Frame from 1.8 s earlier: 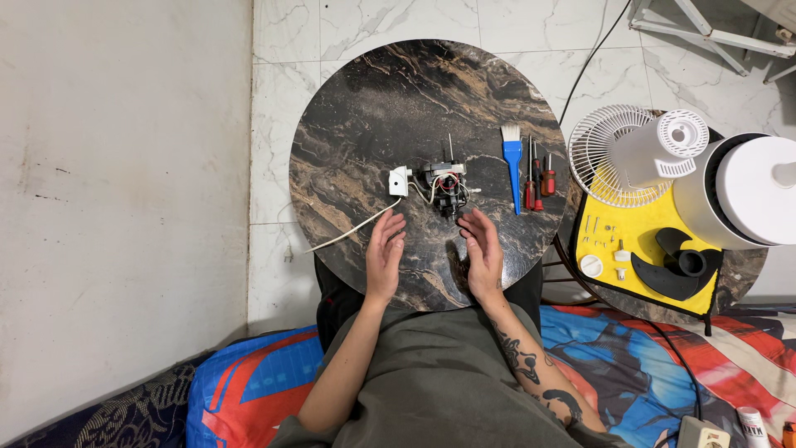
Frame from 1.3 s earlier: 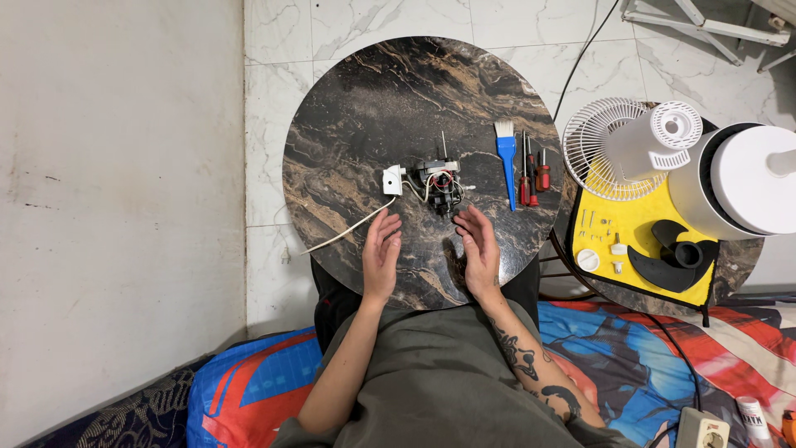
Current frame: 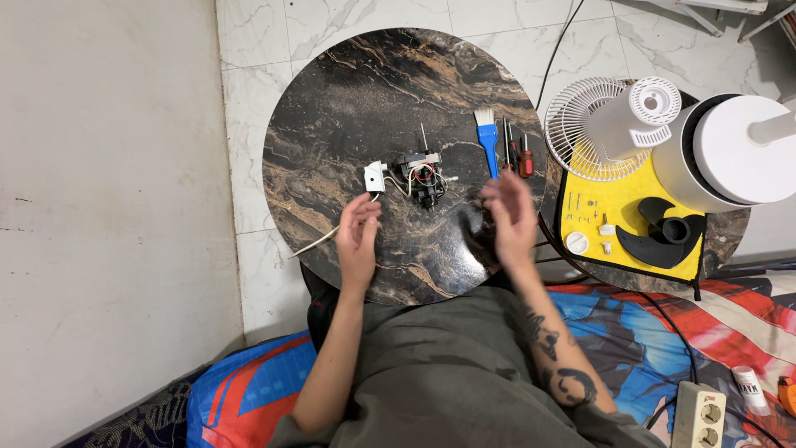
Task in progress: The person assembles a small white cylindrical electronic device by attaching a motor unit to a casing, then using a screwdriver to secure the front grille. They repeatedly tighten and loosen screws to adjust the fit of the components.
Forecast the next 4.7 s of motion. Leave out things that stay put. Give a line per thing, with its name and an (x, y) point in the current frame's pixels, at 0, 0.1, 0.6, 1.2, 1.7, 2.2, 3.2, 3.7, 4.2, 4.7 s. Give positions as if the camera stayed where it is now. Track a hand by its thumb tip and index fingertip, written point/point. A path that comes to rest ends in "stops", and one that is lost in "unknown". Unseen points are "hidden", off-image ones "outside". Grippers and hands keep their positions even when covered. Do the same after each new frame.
black motor unit with wires and white bracket: (424, 178) (424, 178) (424, 178) (424, 178) (424, 178) (424, 178) (428, 170) (404, 163) (410, 180) (408, 183)
white cylindrical motor casing: (632, 118) (632, 118) (632, 118) (639, 109) (542, 126) (477, 160) (483, 162) (464, 177) (453, 178) (451, 179)
left hand: (374, 217)/(369, 196) (367, 208)/(365, 190) (369, 167)/(364, 152) (375, 165)/(375, 158) (376, 164)/(374, 152) (405, 174)/(403, 149) (437, 204)/(433, 145) (432, 176)/(397, 136) (394, 170)/(375, 165) (399, 180)/(399, 182)
right hand: (494, 203)/(504, 175) (535, 174)/(550, 151) (631, 115)/(702, 73) (637, 117)/(693, 79) (556, 135)/(589, 99) (498, 163)/(502, 140) (504, 164)/(501, 146) (483, 186)/(468, 170) (477, 179)/(451, 170) (478, 183)/(454, 174)

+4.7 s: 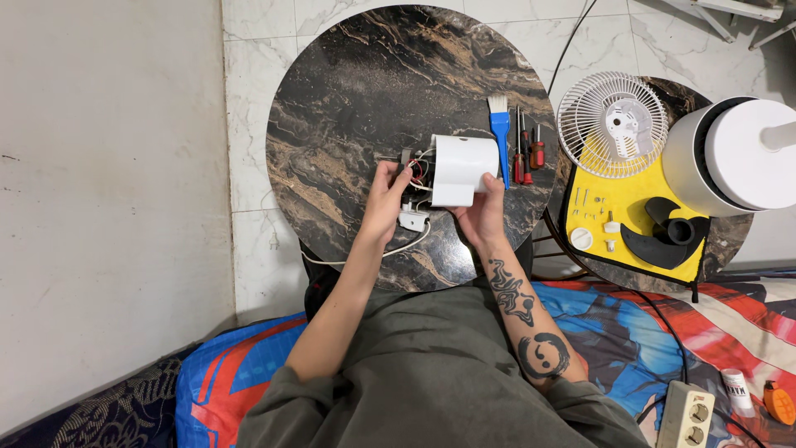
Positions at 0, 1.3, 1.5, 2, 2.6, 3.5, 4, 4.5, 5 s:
black motor unit with wires and white bracket: (417, 171) (419, 153) (422, 153) (420, 156) (413, 157) (420, 158) (426, 162) (410, 159) (420, 166)
white cylindrical motor casing: (464, 168) (480, 149) (482, 150) (474, 154) (457, 160) (462, 158) (463, 157) (450, 155) (421, 166)
left hand: (408, 166)/(408, 169) (409, 170)/(389, 138) (415, 171)/(390, 134) (421, 178)/(391, 132) (421, 179)/(390, 134) (432, 181)/(409, 150) (432, 183)/(409, 150) (406, 175)/(418, 161) (376, 159)/(410, 146)
right hand: (489, 174)/(464, 164) (505, 167)/(477, 147) (501, 169)/(477, 150) (495, 175)/(475, 157) (474, 178)/(472, 181) (472, 175)/(449, 155) (471, 172)/(445, 162) (445, 174)/(480, 135) (407, 201)/(456, 140)

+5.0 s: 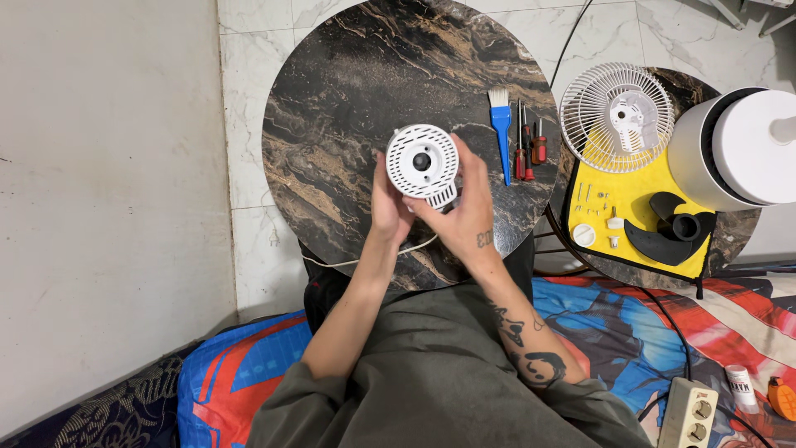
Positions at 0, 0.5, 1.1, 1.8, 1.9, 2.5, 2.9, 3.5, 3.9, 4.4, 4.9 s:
black motor unit with wires and white bracket: (422, 162) (426, 177) (424, 180) (427, 180) (426, 179) (426, 176) (427, 176) (428, 180) stops
white cylindrical motor casing: (423, 163) (424, 171) (422, 174) stops
right hand: (408, 200)/(459, 136) (407, 205)/(458, 135) (405, 209)/(442, 139) (406, 210)/(442, 138) (406, 211)/(443, 138) (405, 210)/(443, 139) (405, 209)/(443, 140) (408, 212)/(445, 141) stops

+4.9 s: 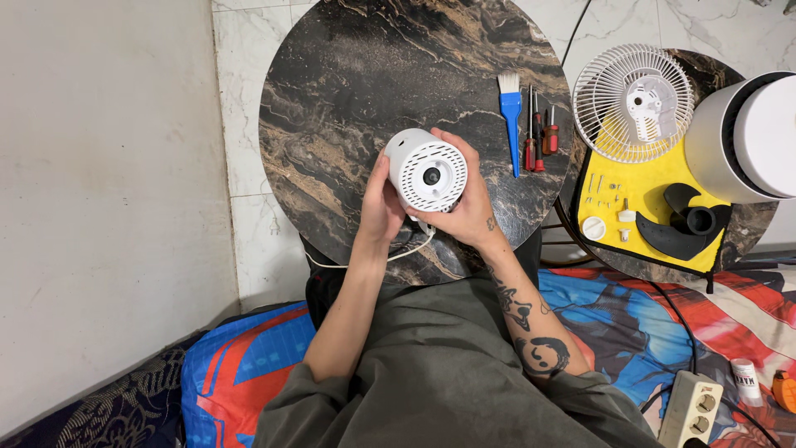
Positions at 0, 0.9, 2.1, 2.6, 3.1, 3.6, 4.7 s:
black motor unit with wires and white bracket: (432, 177) (428, 171) (429, 192) (428, 172) (426, 169) (429, 167) (428, 156)
white cylindrical motor casing: (427, 171) (469, 151) (424, 182) (420, 157) (418, 159) (416, 158) (412, 151)
left hand: (382, 157)/(403, 140) (435, 210)/(392, 147) (382, 183)/(420, 128) (377, 134)/(414, 117) (372, 135)/(407, 115) (370, 138)/(403, 117) (363, 138)/(396, 117)
right hand: (408, 212)/(446, 133) (461, 185)/(471, 148) (462, 175)/(406, 200) (463, 173)/(457, 167) (416, 210)/(465, 156) (420, 199)/(457, 151) (443, 214)/(461, 158)

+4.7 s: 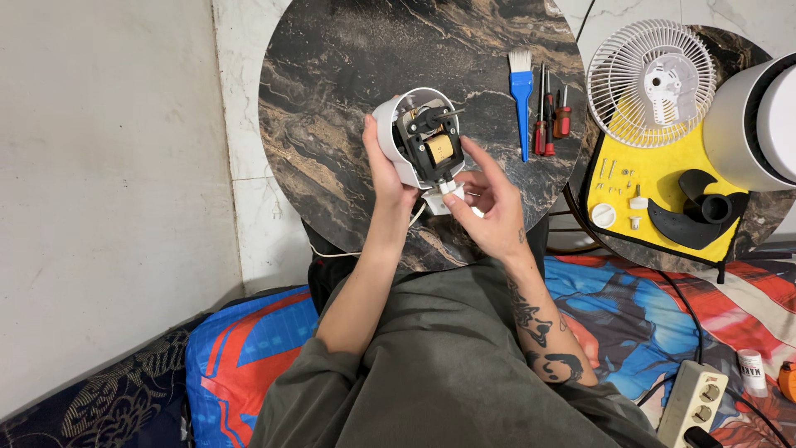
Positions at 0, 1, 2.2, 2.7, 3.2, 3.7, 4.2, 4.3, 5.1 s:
black motor unit with wires and white bracket: (433, 139) (429, 162) (432, 165) (425, 162) (429, 166) (450, 155) (411, 157) (397, 158) (422, 195)
white cylindrical motor casing: (417, 134) (411, 146) (412, 147) (408, 147) (413, 147) (436, 133) (421, 136) (423, 139) (435, 138)
left hand: (366, 121)/(400, 100) (365, 129)/(398, 100) (367, 136)/(397, 103) (361, 135)/(396, 104) (364, 134)/(415, 112) (429, 157)/(396, 116) (410, 159)/(414, 130) (389, 157)/(421, 143) (387, 148)/(410, 137)
right hand: (447, 200)/(467, 141) (417, 194)/(459, 146) (412, 198)/(460, 150) (408, 193)/(455, 145) (407, 194)/(459, 153) (431, 174)/(478, 145) (440, 186)/(474, 141) (470, 160)/(477, 127) (434, 169)/(484, 115)

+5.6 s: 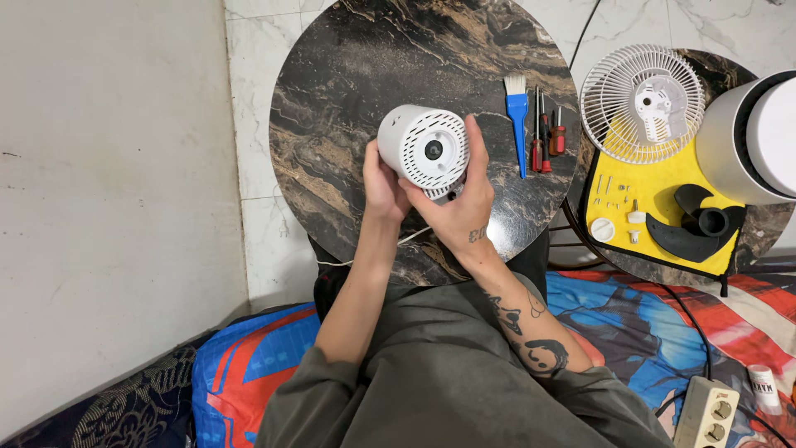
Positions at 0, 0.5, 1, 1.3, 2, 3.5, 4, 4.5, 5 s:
black motor unit with wires and white bracket: (433, 149) (421, 157) (419, 161) (416, 166) (420, 167) (424, 167) (425, 168) (428, 167) (433, 172)
white cylindrical motor casing: (423, 148) (414, 152) (411, 156) (411, 160) (415, 162) (425, 166) (427, 167) stops
small silver screw: (621, 203) (621, 203) (621, 203) (621, 203) (621, 203) (621, 203) (624, 203) (640, 188) (475, 154)
left hand: (378, 139)/(411, 128) (375, 143)/(406, 130) (367, 143)/(408, 128) (364, 135)/(418, 127) (370, 140)/(418, 134) (387, 137)/(434, 137) (390, 137)/(439, 139) (390, 141)/(431, 142) (388, 146)/(433, 143)
right hand: (404, 180)/(475, 118) (397, 187)/(460, 126) (394, 189)/(458, 128) (395, 193)/(455, 134) (397, 192)/(459, 135) (667, 203)/(671, 200) (624, 203)/(633, 198) (639, 187)/(646, 189) (480, 167)/(483, 154)

